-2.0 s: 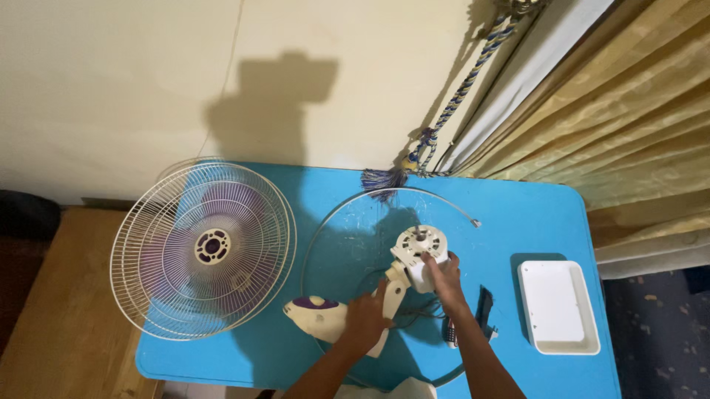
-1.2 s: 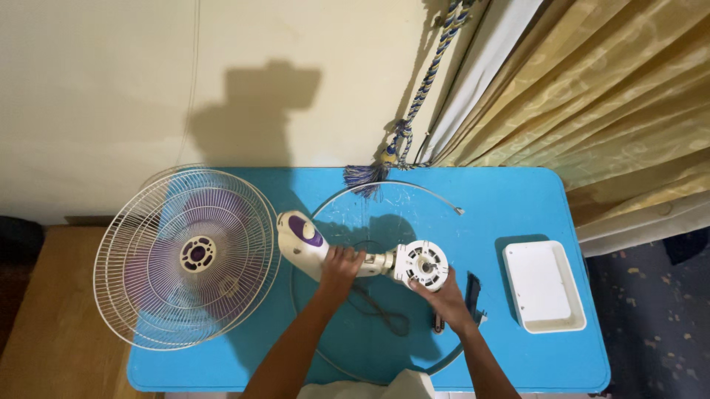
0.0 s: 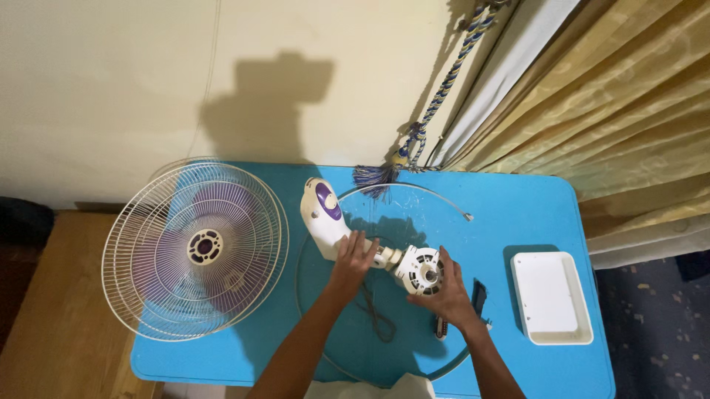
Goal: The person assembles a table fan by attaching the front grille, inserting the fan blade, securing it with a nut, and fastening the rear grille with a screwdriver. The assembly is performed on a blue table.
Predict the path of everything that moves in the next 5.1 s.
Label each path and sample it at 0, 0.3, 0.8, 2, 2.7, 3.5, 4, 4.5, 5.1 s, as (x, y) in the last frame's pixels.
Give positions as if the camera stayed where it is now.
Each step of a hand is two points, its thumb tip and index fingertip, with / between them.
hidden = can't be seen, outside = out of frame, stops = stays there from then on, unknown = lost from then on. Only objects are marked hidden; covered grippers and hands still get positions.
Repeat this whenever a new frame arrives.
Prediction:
white wire rear grille with open hub: (204, 247) (204, 247) (204, 247) (204, 247) (204, 247) (207, 238) (209, 240) (208, 242) (278, 247)
left hand: (360, 258)/(375, 239) (359, 263)/(372, 241) (358, 300)/(355, 267) (387, 292)/(377, 272) (252, 280)/(241, 265) (165, 305)/(143, 310) (168, 318)/(151, 311) (133, 317)/(97, 323) (280, 271)/(273, 248)
right hand: (408, 301)/(444, 247) (408, 300)/(444, 248) (410, 302)/(443, 246) (464, 262)/(460, 246) (341, 237)/(337, 223) (285, 239)/(294, 229) (289, 253)/(291, 240) (291, 258)/(293, 238) (380, 278)/(377, 251)

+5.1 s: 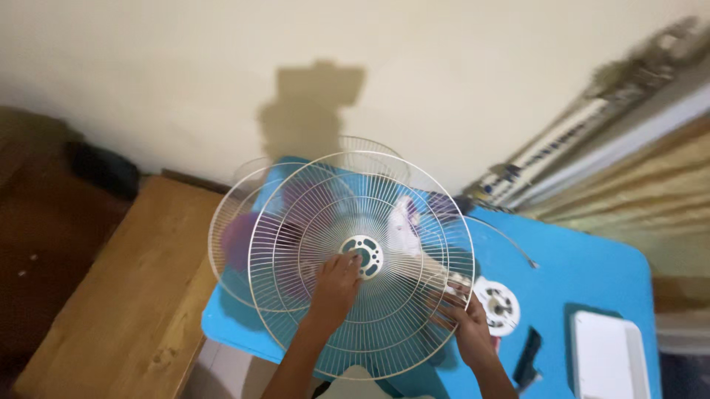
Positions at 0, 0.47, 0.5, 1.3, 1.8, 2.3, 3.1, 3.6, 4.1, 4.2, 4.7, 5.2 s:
white wire rear grille with open hub: (361, 257) (428, 274) (432, 276) (509, 309) (510, 317) (509, 314) (505, 311) (495, 307) stops
left hand: (360, 280)/(359, 257) (439, 300)/(438, 280) (442, 301)/(441, 282) (499, 331)/(509, 312) (500, 335)/(518, 327) (480, 297)/(488, 276) (423, 264)/(423, 242) (418, 252)/(422, 231) (425, 248)/(432, 229) (426, 248)/(432, 229) (426, 247)/(432, 226) (460, 314)/(479, 290)
right hand: (449, 309)/(449, 282) (523, 345)/(522, 317) (528, 348)/(528, 320) (595, 346)/(616, 327) (646, 354)/(620, 342) (645, 360)/(616, 352) (620, 357)/(594, 348) (597, 366)/(573, 355) (589, 369)/(566, 359) stops

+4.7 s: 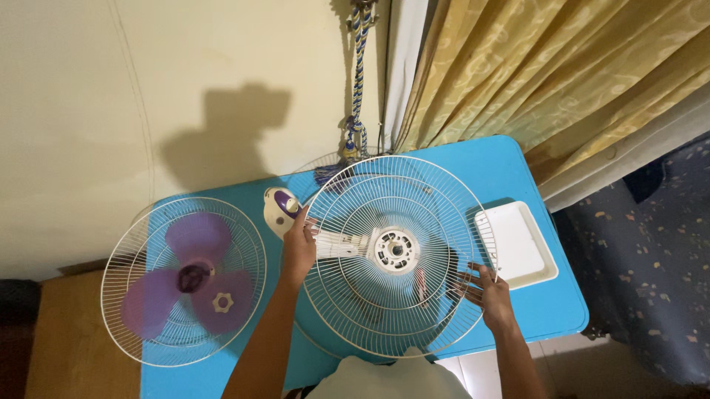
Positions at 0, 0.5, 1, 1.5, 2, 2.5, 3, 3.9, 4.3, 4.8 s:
left hand: (308, 227)/(306, 205) (368, 271)/(375, 243) (390, 278)/(377, 248) (391, 277)/(378, 248) (391, 277)/(379, 247) (392, 279)/(377, 247) (393, 278)/(378, 247) (393, 280)/(380, 251) (394, 285)/(383, 256) (368, 288)/(364, 269)
right hand: (484, 266)/(470, 265) (484, 268)/(469, 268) (484, 269)/(469, 268) (485, 271)/(469, 269) (484, 272)/(470, 270) (482, 266)/(469, 266) (412, 272)/(425, 249) (405, 275)/(418, 249) (402, 277)/(415, 249) (411, 267)/(416, 244)

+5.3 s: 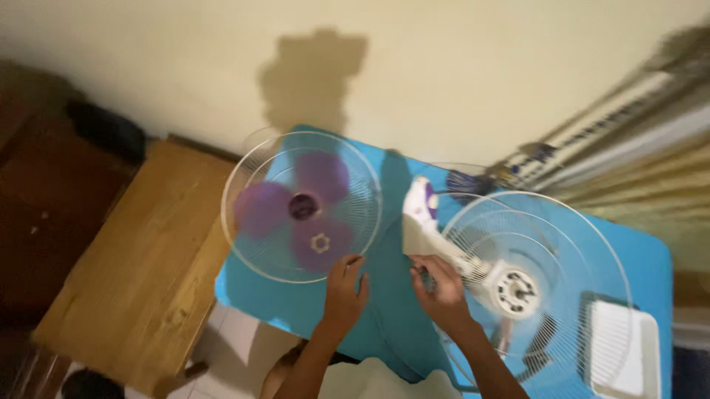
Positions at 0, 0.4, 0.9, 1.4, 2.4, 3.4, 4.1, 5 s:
white plastic lock nut: (319, 243) (319, 243) (323, 245) (325, 245) (488, 296) (538, 304) (525, 300) (519, 296)
left hand: (365, 275)/(362, 257) (305, 271)/(298, 254) (313, 253)/(310, 234) (319, 251)/(318, 237) (477, 306)/(484, 278) (513, 312)/(520, 280) (501, 306)/(506, 274) (508, 307)/(513, 283)
right hand: (414, 271)/(411, 256) (341, 257)/(336, 237) (336, 255)/(330, 234) (333, 252)/(330, 234) (492, 319)/(509, 298) (533, 318)/(552, 291) (522, 315)/(537, 286) (515, 314)/(522, 281)

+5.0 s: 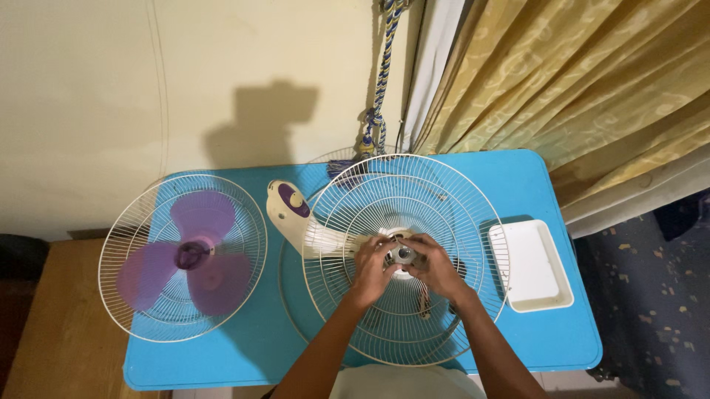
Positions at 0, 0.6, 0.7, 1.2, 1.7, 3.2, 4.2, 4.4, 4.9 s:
right hand: (404, 272)/(399, 239) (399, 272)/(406, 241) (401, 275)/(409, 241) (407, 273)/(418, 253) (407, 267)/(408, 240) (408, 272)/(418, 258) (410, 276)/(417, 250) (409, 274)/(421, 260) (410, 277)/(417, 252)

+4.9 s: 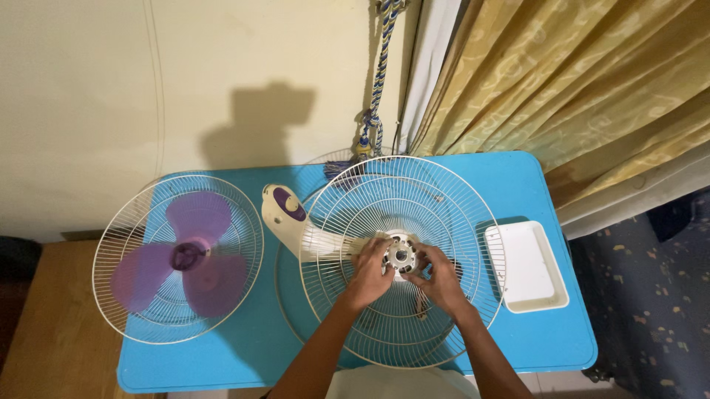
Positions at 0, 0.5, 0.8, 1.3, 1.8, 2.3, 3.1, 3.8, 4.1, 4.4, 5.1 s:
white plastic lock nut: (402, 256) (400, 255) (400, 255) (401, 256) (401, 256) (400, 256) (401, 255) (400, 257) (399, 257) (399, 256) (387, 258)
left hand: (390, 269)/(391, 242) (391, 270)/(391, 243) (391, 269)/(390, 243) (398, 272)/(394, 246) (395, 267)/(393, 245) (389, 260)/(392, 247) (385, 263)/(393, 246) (384, 274)/(389, 250) (384, 278)/(389, 253) (381, 281)/(387, 254) (349, 290)/(355, 269)
right hand: (406, 278)/(413, 254) (405, 278)/(413, 256) (405, 278)/(414, 250) (405, 278)/(411, 250) (403, 278)/(409, 244) (405, 273)/(409, 244) (400, 272)/(411, 248) (399, 270)/(407, 245) (402, 270)/(403, 245) (402, 270)/(402, 243) (399, 283)/(414, 262)

